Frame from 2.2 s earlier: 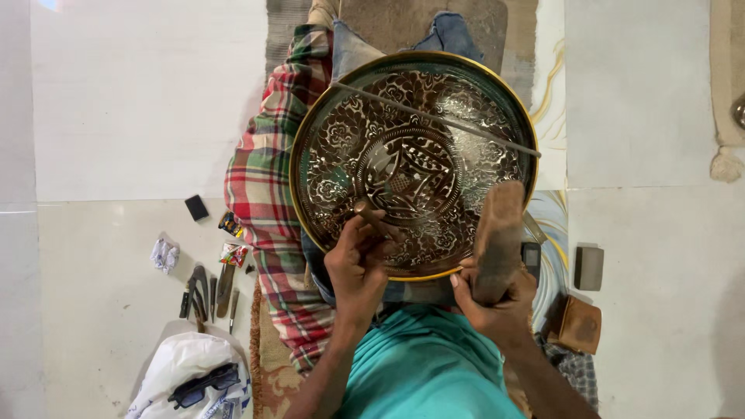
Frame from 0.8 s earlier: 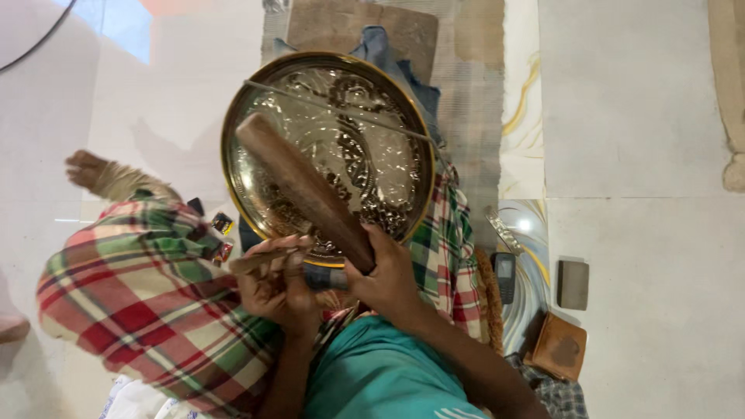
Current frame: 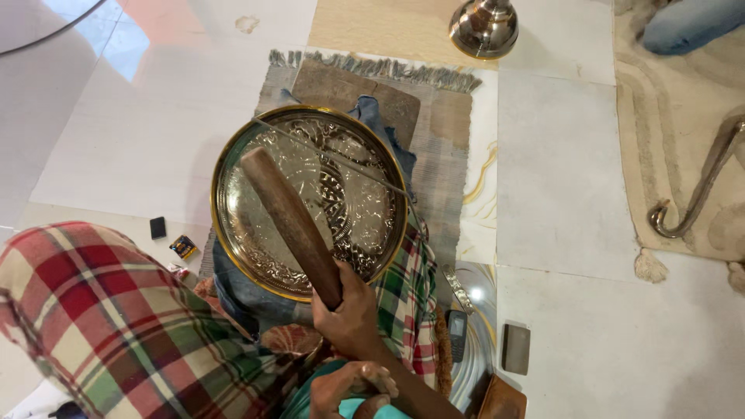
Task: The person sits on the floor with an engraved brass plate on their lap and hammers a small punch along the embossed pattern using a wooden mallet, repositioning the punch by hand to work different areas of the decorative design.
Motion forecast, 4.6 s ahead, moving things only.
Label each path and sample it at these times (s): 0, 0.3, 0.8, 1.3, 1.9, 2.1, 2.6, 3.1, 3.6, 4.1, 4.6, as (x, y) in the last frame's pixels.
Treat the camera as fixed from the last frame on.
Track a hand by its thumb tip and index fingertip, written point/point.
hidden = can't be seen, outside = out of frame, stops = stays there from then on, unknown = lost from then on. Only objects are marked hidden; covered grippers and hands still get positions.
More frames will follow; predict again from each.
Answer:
wooden mallet stick: (293, 227) (316, 225) (385, 264) (372, 248) (320, 215) (317, 253) (321, 242) (324, 261) (316, 244) (318, 254) (336, 254)
small metal punch: (375, 378) (369, 363) (309, 252) (339, 277) (341, 282) (346, 294) (348, 291) (352, 299) (348, 292) (347, 295) (338, 289)
left hand: (383, 384)/(379, 363) (377, 382)/(377, 363) (313, 278)/(312, 241) (325, 303)/(337, 271) (329, 309)/(339, 279) (331, 313)/(340, 280) (332, 318)/(342, 283) (337, 322)/(348, 290) (332, 322)/(342, 282) (326, 310)/(340, 282) (325, 311)/(334, 282)
right hand: (314, 285)/(324, 259) (328, 282)/(337, 263) (351, 304)/(363, 287) (394, 317)/(411, 296) (395, 302)/(398, 270) (407, 309)/(407, 267) (411, 307)/(410, 268) (409, 303)/(408, 264) (404, 302)/(408, 266) (406, 298)/(411, 269) (422, 314)/(420, 280)

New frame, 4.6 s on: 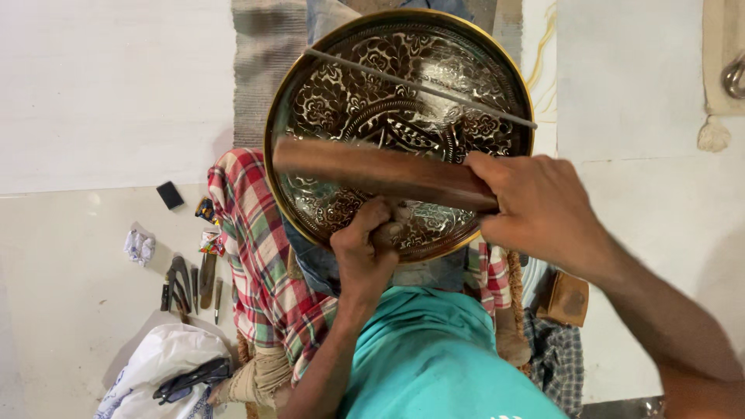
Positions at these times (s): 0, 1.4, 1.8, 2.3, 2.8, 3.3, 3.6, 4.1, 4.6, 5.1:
wooden mallet stick: (387, 173) (476, 221) (490, 222) (517, 228) (543, 255) (494, 223) (475, 211) (523, 203) (451, 217) (521, 220)
small metal punch: (396, 209) (429, 239) (426, 237) (432, 242) (428, 246) (418, 238) (423, 233) (424, 234) (423, 235) (427, 239)
left hand: (385, 233)/(392, 203) (410, 254)/(428, 231) (415, 254)/(428, 232) (406, 259)/(425, 233) (379, 252)/(432, 235) (381, 248)/(421, 225) (398, 249)/(427, 224) (393, 252)/(425, 225) (382, 255)/(425, 226) (406, 253)/(428, 230)
right hand: (494, 221)/(488, 187) (473, 270)/(486, 254) (468, 275)/(483, 259) (474, 272)/(488, 264) (466, 281)/(475, 275) (456, 283)/(468, 270) (461, 274)/(477, 259) (471, 266)/(477, 239) (475, 269)/(481, 252) (475, 270)/(483, 257)

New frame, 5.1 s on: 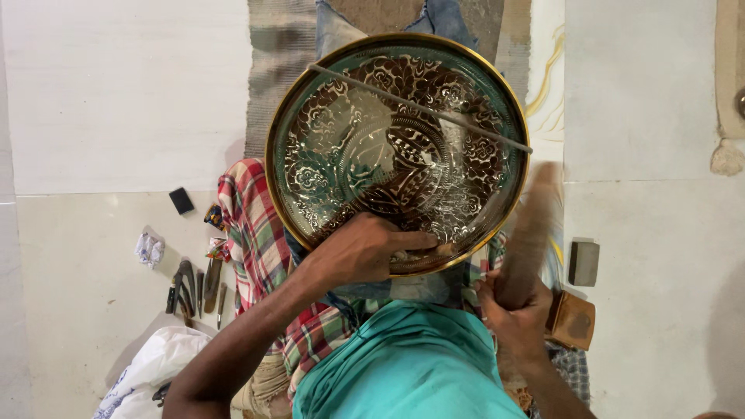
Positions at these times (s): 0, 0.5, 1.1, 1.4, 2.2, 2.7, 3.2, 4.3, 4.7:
wooden mallet stick: (530, 236) (494, 239) (593, 295) (569, 282) (541, 271) (544, 266) (598, 321) (506, 252) (460, 240)
small metal punch: (433, 251) (421, 241) hidden hidden hidden hidden (240, 230) (427, 255) (421, 252)
left hand: (411, 264)/(434, 242) (383, 261)/(422, 229) (226, 231)/(203, 226) (232, 236)/(214, 222) (256, 265)/(255, 245) (243, 267)/(246, 258) (268, 247)/(260, 228) (410, 270)/(431, 243) (384, 268)/(429, 239)
right hand: (481, 285)/(490, 272) (467, 291)/(480, 278) (460, 275)/(483, 268) (455, 271)/(476, 266) (442, 259)/(462, 252) (449, 261)/(467, 255) (468, 280)/(492, 273) (482, 298)/(496, 288) (485, 294)/(494, 280)

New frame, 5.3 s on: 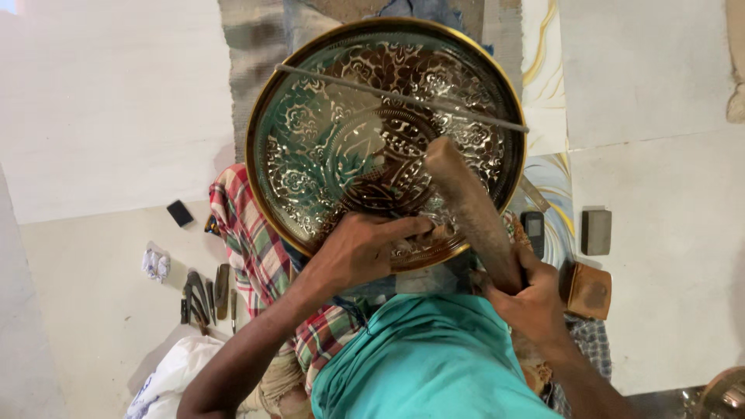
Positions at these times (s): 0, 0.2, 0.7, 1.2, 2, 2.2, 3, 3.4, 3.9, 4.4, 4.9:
wooden mallet stick: (474, 214) (481, 203) (460, 209) (492, 202) (487, 201) (474, 193) (464, 180) (435, 192) (480, 164) (431, 193) (462, 166)
small metal punch: (431, 235) (428, 227) (424, 231) (433, 231) (434, 233) (424, 229) (424, 216) (409, 216) (418, 213) (407, 221) (415, 217)
left hand: (400, 255)/(427, 221) (386, 246)/(427, 217) (389, 250)/(429, 220) (390, 246)/(432, 216) (408, 252)/(433, 220) (388, 239)/(427, 215) (393, 241)/(423, 205) (386, 239)/(418, 204) (380, 237)/(416, 204) (379, 236)/(415, 205) (376, 239)/(411, 207)
right hand: (484, 277)/(496, 255) (478, 275)/(491, 260) (498, 263)/(509, 240) (491, 263)/(497, 241) (494, 267)/(506, 234) (480, 260)/(492, 225) (491, 242)/(502, 220) (494, 254)/(497, 224) (483, 245)/(495, 224) (499, 245)/(498, 217) (490, 243)/(491, 205)

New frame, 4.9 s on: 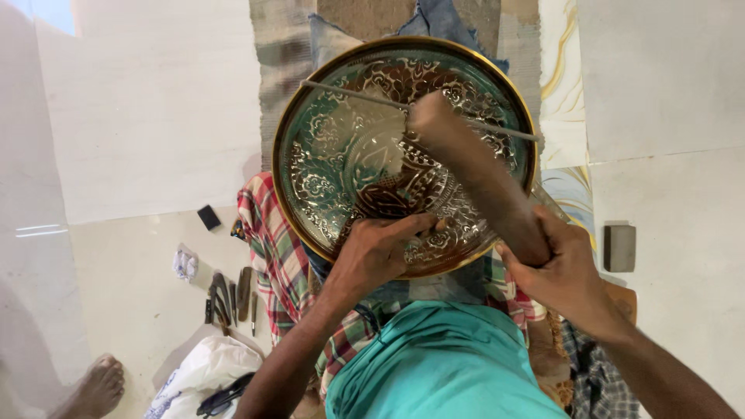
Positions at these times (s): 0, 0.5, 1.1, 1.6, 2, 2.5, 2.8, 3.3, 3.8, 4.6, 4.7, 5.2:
wooden mallet stick: (481, 178) (444, 201) (452, 203) (451, 199) (443, 186) (418, 167) (414, 185) (429, 145) (422, 156) (412, 163) (405, 173) (462, 115)
small metal punch: (433, 227) (424, 228) (429, 229) (421, 219) (425, 218) (423, 213) (411, 218) (421, 217) (420, 214) (422, 213) (412, 219) (401, 198)
left hand: (395, 248)/(429, 217) (401, 256)/(431, 221) (400, 253)/(433, 219) (392, 240)/(422, 208) (391, 241)/(419, 205) (393, 243)/(416, 205) (395, 227)/(415, 204) (399, 227)/(419, 206) (385, 232)/(415, 203) (386, 234)/(414, 200) (387, 244)/(414, 207) (386, 212)/(406, 191)
right hand: (508, 255)/(510, 217) (508, 256)/(513, 225) (512, 265)/(517, 233) (488, 268)/(497, 238) (520, 245)/(523, 216) (503, 228)/(512, 202) (499, 242)/(498, 215) (486, 231)/(493, 210) (494, 241)/(499, 208) (493, 235)/(497, 208) (497, 239)/(499, 207) (470, 228)/(481, 205)

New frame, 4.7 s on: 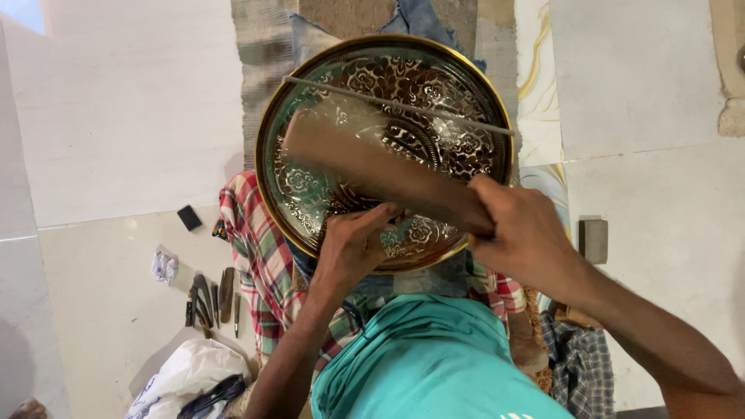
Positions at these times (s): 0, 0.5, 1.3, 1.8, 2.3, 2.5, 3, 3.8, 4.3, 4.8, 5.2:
wooden mallet stick: (389, 171) (443, 114) (389, 170) (388, 188) (403, 158) (402, 155) (399, 172) (350, 169) (364, 189) (354, 147) (338, 172)
small metal punch: (397, 218) (386, 197) (384, 204) (389, 217) (403, 200) (408, 197) (400, 203) (378, 206) (377, 216) (379, 200) (375, 214)
left hand: (373, 242)/(399, 205) (371, 211)/(390, 189) (372, 214)/(390, 193) (382, 219)/(400, 199) (386, 222)/(402, 189) (384, 223)/(401, 186) (382, 231)/(398, 190) (373, 225)/(377, 188) (371, 228)/(378, 197) (366, 217)/(371, 190) (368, 232)/(370, 194)
right hand: (479, 235)/(481, 204) (453, 224)/(463, 202) (488, 226)/(482, 188) (489, 225)/(487, 193) (482, 219)/(492, 192) (486, 221)/(491, 192) (494, 222)/(494, 192) (470, 215)/(461, 175) (472, 213)/(467, 176) (460, 223)/(458, 185) (461, 220)/(459, 182)

